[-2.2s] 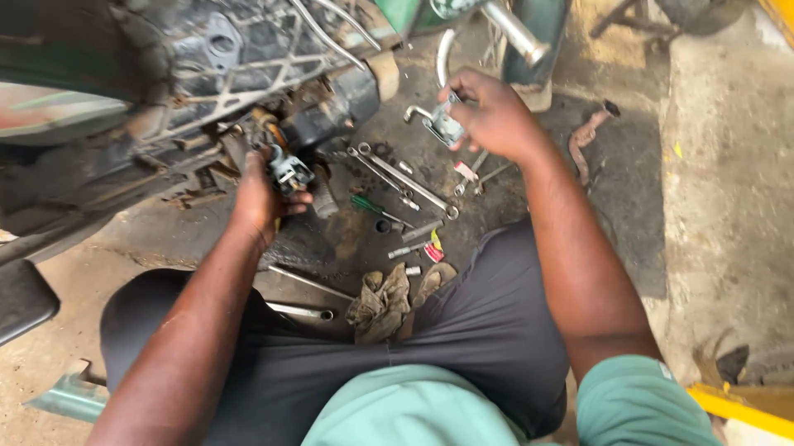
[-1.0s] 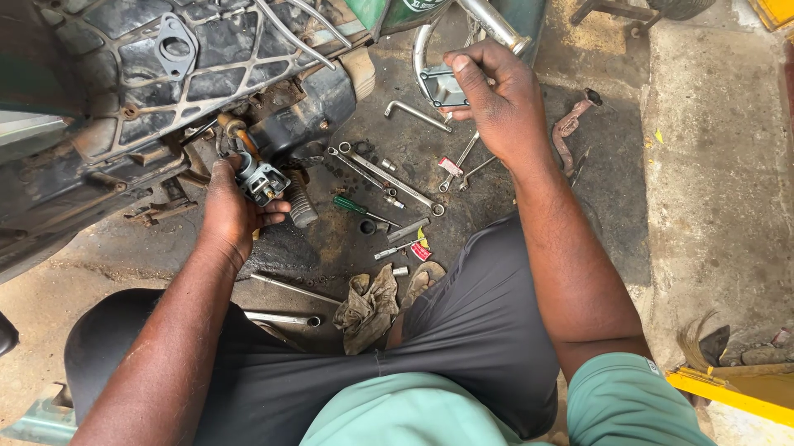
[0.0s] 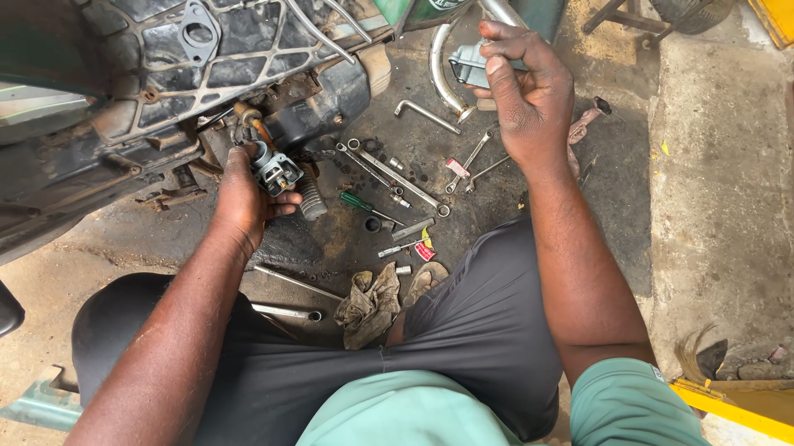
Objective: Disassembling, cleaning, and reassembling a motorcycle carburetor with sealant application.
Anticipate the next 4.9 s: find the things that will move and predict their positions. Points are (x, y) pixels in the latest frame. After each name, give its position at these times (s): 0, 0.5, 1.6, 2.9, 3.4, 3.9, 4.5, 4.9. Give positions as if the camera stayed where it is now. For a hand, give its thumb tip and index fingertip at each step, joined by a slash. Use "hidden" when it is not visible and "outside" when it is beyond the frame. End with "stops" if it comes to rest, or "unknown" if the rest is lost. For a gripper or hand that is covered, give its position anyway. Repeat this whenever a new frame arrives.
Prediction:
gray metal carburetor float bowl: (471, 66) (463, 71) (449, 77) hidden (372, 182) (396, 186) (364, 172) (377, 165)
metal carburetor body: (277, 172) (285, 172) (312, 165) (302, 149) stops
dirty beige rag: (368, 305) (368, 305) (368, 305) (368, 305) (368, 305) (365, 304) (461, 282) (475, 164)
left hand: (249, 148)/(277, 158) (252, 147)/(284, 160) (305, 151)/(291, 169) (323, 139)/(345, 157) (359, 143)/(383, 163) (383, 152)/(402, 165) (345, 142)/(376, 148) (361, 129)/(392, 150)
right hand: (494, 61)/(486, 52) (482, 65)/(478, 59) (465, 71)/(462, 63) (362, 186)/(337, 135) (380, 254)/(380, 246) (356, 300)/(357, 292) (484, 268)/(459, 250) (513, 160)/(499, 140)

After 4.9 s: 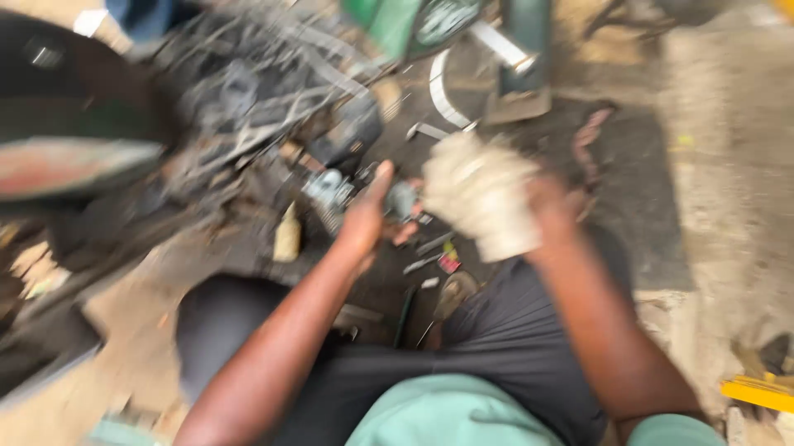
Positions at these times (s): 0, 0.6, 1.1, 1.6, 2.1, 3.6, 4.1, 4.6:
gray metal carburetor float bowl: (402, 201) (406, 210) (409, 217) (422, 206) (408, 192) hidden hidden hidden
dirty beige rag: (481, 195) (450, 243) (435, 257) (411, 263) (390, 228) (386, 326) (412, 284) (427, 260)
left hand: (384, 171)/(414, 185) (408, 187)/(414, 197) (400, 198)/(414, 215) (415, 193)/(426, 207) (394, 191)/(401, 193) (422, 184)/(429, 183) (407, 170)/(399, 148) (436, 178)/(439, 167)
right hand: (529, 180)/(513, 162) (413, 252)/(420, 236) (410, 259)/(410, 231) (431, 252)/(435, 209) (410, 250)/(417, 213) (436, 249)/(441, 229) unknown

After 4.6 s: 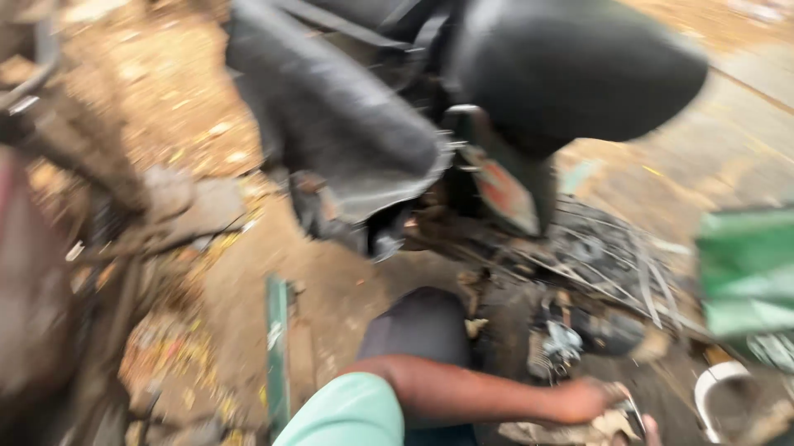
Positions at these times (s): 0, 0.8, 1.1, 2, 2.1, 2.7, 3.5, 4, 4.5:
gray metal carburetor float bowl: hidden hidden hidden hidden hidden (609, 381) (625, 402) (591, 382) (608, 385)
dirty beige rag: (583, 430) (598, 436) outside (574, 421) (561, 411) outside (598, 426) (587, 421) (598, 416)
left hand: (621, 401)/(626, 398) (637, 381)/(633, 379) (637, 386)/(637, 387) (630, 374)/(617, 363) (635, 374)/(621, 369) (621, 348)/(627, 386) (635, 383)/(620, 387) (604, 368)/(598, 369) (620, 369)/(605, 374)
right hand: (623, 429)/(639, 422) (597, 438)/(639, 422) (602, 444)/(636, 422) (597, 425)/(609, 413) (589, 420)/(597, 411) outside/(647, 423) (597, 427)/(614, 424) (607, 426)/(622, 415) (604, 430)/(623, 413)

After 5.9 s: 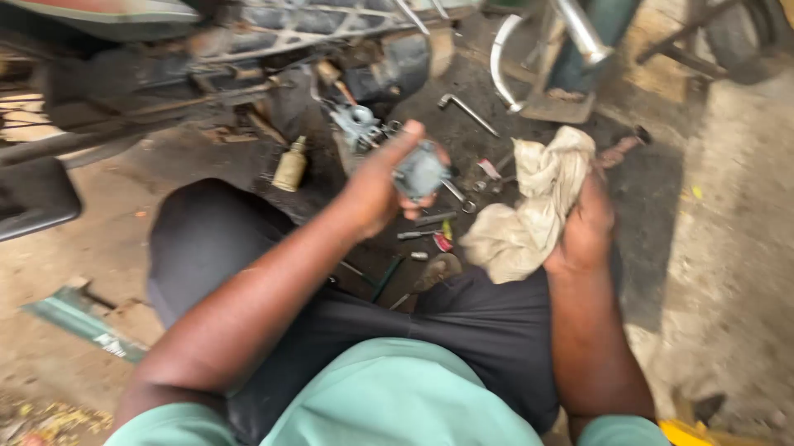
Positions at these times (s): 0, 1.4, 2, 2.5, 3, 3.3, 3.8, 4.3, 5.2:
gray metal carburetor float bowl: (421, 172) (539, 145) (509, 179) (446, 125) (441, 147) (441, 149) (441, 151) (451, 177) (469, 229)
dirty beige rag: (531, 208) (477, 227) (457, 187) (458, 180) (463, 192) (466, 210) (453, 197) (483, 187) (494, 159)
left hand: (411, 121)/(443, 166) (465, 178)/(481, 189) (458, 149)/(473, 134) (444, 133)/(467, 135) (436, 147)/(459, 154) (472, 189)/(478, 186) (448, 165)/(456, 156) (448, 165)/(465, 161) (475, 211)/(478, 190)
right hand: (594, 166)/(564, 159) (536, 163)/(542, 141) (486, 205)/(507, 155) (450, 198)/(501, 133) (469, 189)/(481, 165) (486, 179)/(482, 151) (467, 173)/(474, 166) (503, 165)/(510, 145) (512, 136)/(510, 131)

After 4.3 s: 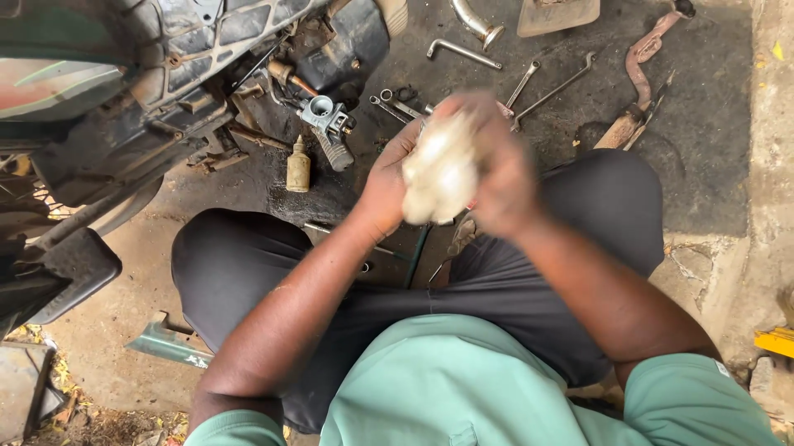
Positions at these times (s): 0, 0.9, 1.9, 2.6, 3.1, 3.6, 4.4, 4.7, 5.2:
gray metal carburetor float bowl: (426, 155) (455, 208) (399, 115) (389, 118) (381, 121) (380, 127) hidden hidden (377, 125)
dirty beige rag: (440, 167) (461, 124) (441, 133) (406, 168) (419, 174) (421, 162) (421, 177) (418, 187) (402, 193)
left hand: (423, 141)/(440, 131) (456, 187)/(454, 162) (378, 101)/(402, 89) (404, 117)/(407, 92) (403, 107)/(416, 103) (392, 103)/(419, 106) (395, 106)/(421, 113) (379, 96)/(420, 107) (390, 100)/(396, 113)
right hand: (453, 138)/(457, 112) (473, 93)/(470, 87) (430, 154)/(440, 132) (420, 168)/(410, 149) (415, 188)/(408, 157) (419, 186)/(413, 131) (414, 187)/(423, 122) (417, 195)/(423, 125) (407, 191)/(405, 148)

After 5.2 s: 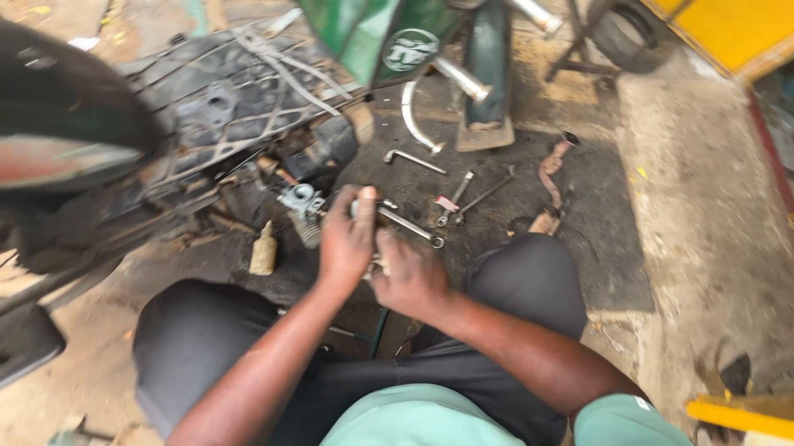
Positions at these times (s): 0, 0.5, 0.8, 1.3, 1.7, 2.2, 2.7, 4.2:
gray metal carburetor float bowl: (356, 209) (364, 212) (367, 218) (390, 163) (378, 208) (349, 208) (340, 200) (360, 198)
metal carburetor body: (303, 201) (303, 201) (303, 201) (303, 201) (323, 209) (324, 201) (319, 196) (310, 192)
dirty beige rag: (376, 264) (401, 278) (403, 250) (414, 216) (412, 233) (370, 216) (362, 208) (382, 233)
left hand: (368, 191)/(371, 202) (334, 175)/(371, 185) (320, 176)/(379, 187) (292, 190)/(276, 201) (324, 198)/(296, 203) (311, 185)/(311, 198) (320, 183)/(318, 203) (312, 189)/(287, 194)
right hand: (380, 262)/(378, 227) (407, 266)/(410, 258) (370, 248)/(368, 186) (384, 193)/(381, 143) (372, 226)/(373, 184) (339, 230)/(356, 190) (333, 226)/(351, 186) (355, 225)/(361, 187)

